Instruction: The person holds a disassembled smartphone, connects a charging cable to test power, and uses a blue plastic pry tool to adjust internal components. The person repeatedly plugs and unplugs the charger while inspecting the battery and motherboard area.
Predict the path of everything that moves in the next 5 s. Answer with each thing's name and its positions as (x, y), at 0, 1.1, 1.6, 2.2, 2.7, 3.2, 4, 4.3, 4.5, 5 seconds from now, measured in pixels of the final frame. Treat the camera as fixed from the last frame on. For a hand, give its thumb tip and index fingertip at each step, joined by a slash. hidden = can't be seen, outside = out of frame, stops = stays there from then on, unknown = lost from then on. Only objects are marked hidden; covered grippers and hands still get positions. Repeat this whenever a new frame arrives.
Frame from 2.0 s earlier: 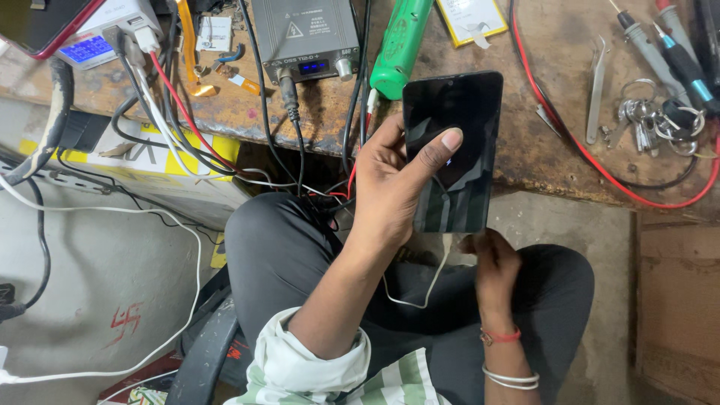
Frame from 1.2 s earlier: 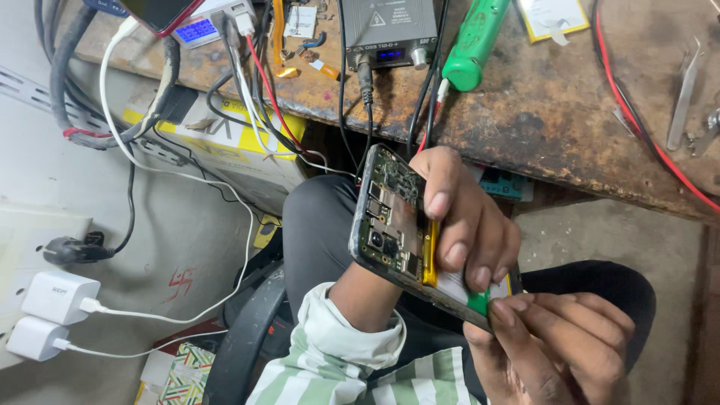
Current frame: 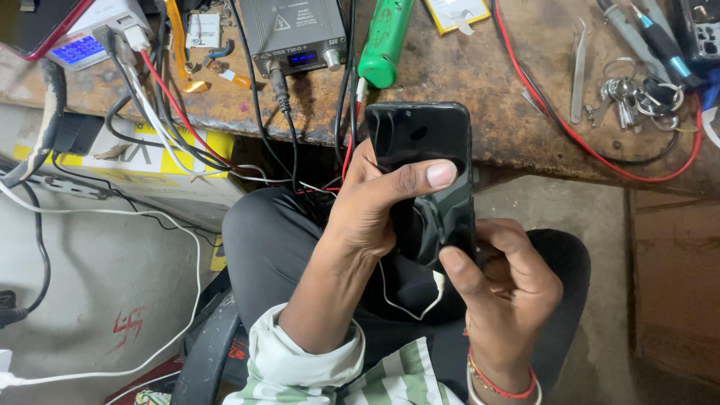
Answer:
black smartphone with open back: (425, 186) (430, 204) (428, 205) (424, 206) (428, 204) (427, 185) (433, 177) (438, 169) (441, 165) (430, 164)
white charging cable: (412, 315) (424, 294) (419, 299) (410, 301) (408, 301) (401, 305) (389, 306) stops
left hand: (442, 173)/(444, 140) (442, 197)/(438, 181) (444, 204)/(444, 182) (443, 203)/(445, 174) (446, 202)/(447, 184) (447, 169)/(451, 157) (440, 159)/(447, 149) (438, 155)/(443, 154) (439, 146)/(441, 138) (431, 143)/(433, 142)
right hand: (457, 246)/(468, 227) (491, 235)/(483, 219) (492, 238)/(482, 222) (489, 235)/(477, 217) (491, 234)/(481, 225) (481, 199)/(474, 191) (486, 186)/(476, 180) (493, 177)/(482, 175) (502, 165)/(498, 171) (492, 156)/(480, 154)

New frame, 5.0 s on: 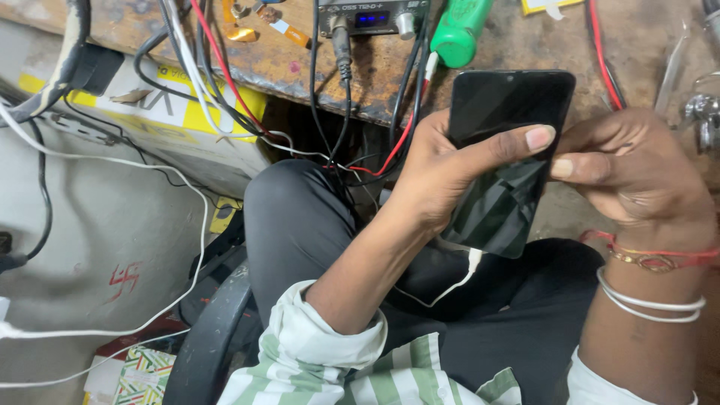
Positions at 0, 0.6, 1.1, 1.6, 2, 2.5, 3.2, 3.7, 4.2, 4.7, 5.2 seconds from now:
white charging cable: (426, 305) (441, 300) (441, 301) (442, 301) (443, 301) (443, 301) (442, 301) (442, 301) (442, 302) (440, 302) (428, 304)

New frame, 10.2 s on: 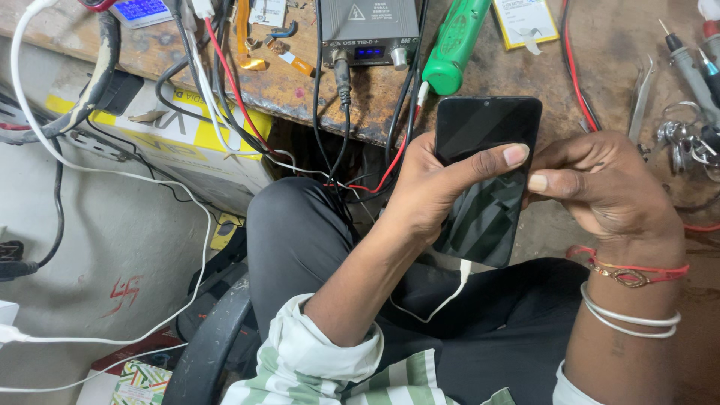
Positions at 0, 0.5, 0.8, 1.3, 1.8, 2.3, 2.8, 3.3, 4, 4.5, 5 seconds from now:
black smartphone with open back: (483, 181) (483, 180) (483, 180) (483, 180) (483, 181) (485, 180) (489, 179) (587, 172) (608, 265) (604, 266) (602, 266)
white charging cable: (424, 321) (423, 320) (423, 320) (422, 320) (422, 321) (422, 320) (440, 318) (481, 316) (473, 332) (471, 327) (468, 326)
left hand: (512, 158)/(506, 150) (512, 157)/(507, 148) (512, 157)/(507, 147) (511, 158)/(506, 151) (511, 158)/(508, 149) (513, 159)/(509, 156) (519, 157)/(514, 140) (577, 201)/(525, 116) (541, 280)/(596, 268) (546, 280)/(587, 257) (546, 280)/(580, 264)
right hand: (544, 180)/(529, 178) (544, 178)/(530, 177) (543, 178)/(527, 176) (544, 178)/(530, 177) (544, 179)/(529, 176) (546, 179)/(530, 177) (538, 195)/(532, 185) (583, 219)/(607, 206) (625, 260)/(629, 233) (619, 257)/(617, 237) (613, 255)/(617, 244)

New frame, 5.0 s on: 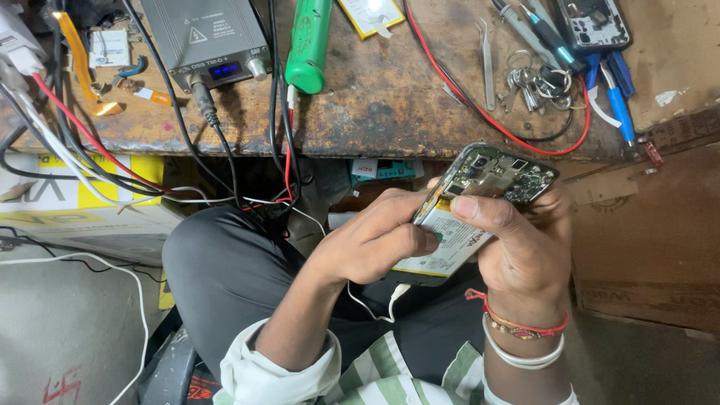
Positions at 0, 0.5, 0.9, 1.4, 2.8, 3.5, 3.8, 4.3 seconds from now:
black smartphone with open back: (467, 216) (471, 205) (462, 198) (396, 142) (345, 109) (344, 116) (351, 118) (340, 114)
white charging cable: (371, 313) (357, 324) (346, 330) (361, 307) (364, 282) (364, 287) (368, 287) (375, 285)
left hand: (428, 244)/(456, 219) (429, 234)/(451, 216) (432, 221)/(460, 197) (357, 143)/(416, 136) (363, 136)/(306, 92) (336, 132)/(307, 88) (341, 132)/(312, 85) (351, 137)/(295, 87)
right hand: (470, 204)/(468, 194) (477, 199)/(478, 186) (478, 189)/(481, 170) (453, 198)/(464, 162) (425, 207)/(440, 195) (425, 219)/(428, 206) (426, 219)/(429, 208) (424, 215)/(428, 197)

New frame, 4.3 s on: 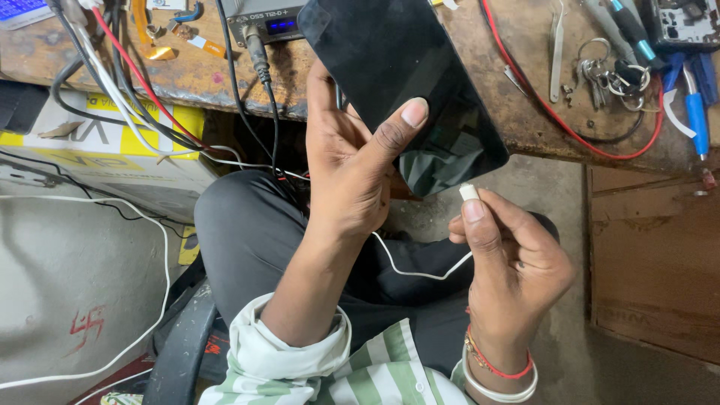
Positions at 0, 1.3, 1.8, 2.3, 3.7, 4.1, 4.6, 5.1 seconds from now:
black smartphone with open back: (407, 88) (422, 88) (420, 81) (421, 103) (439, 119) stops
white charging cable: (409, 273) (396, 275) (373, 279) (391, 274) (402, 284) stops
left hand: (416, 113)/(363, 53) (427, 117)/(382, 50) (424, 115)/(424, 89) (432, 126)/(429, 91) (362, 80)/(437, 90) stops
right hand: (474, 209)/(480, 191) (480, 204)/(478, 193) (478, 211)/(469, 200) (414, 214)/(409, 217) (413, 223)/(409, 231) (410, 225)/(410, 237) (403, 222)/(399, 232) (409, 227)/(398, 227)

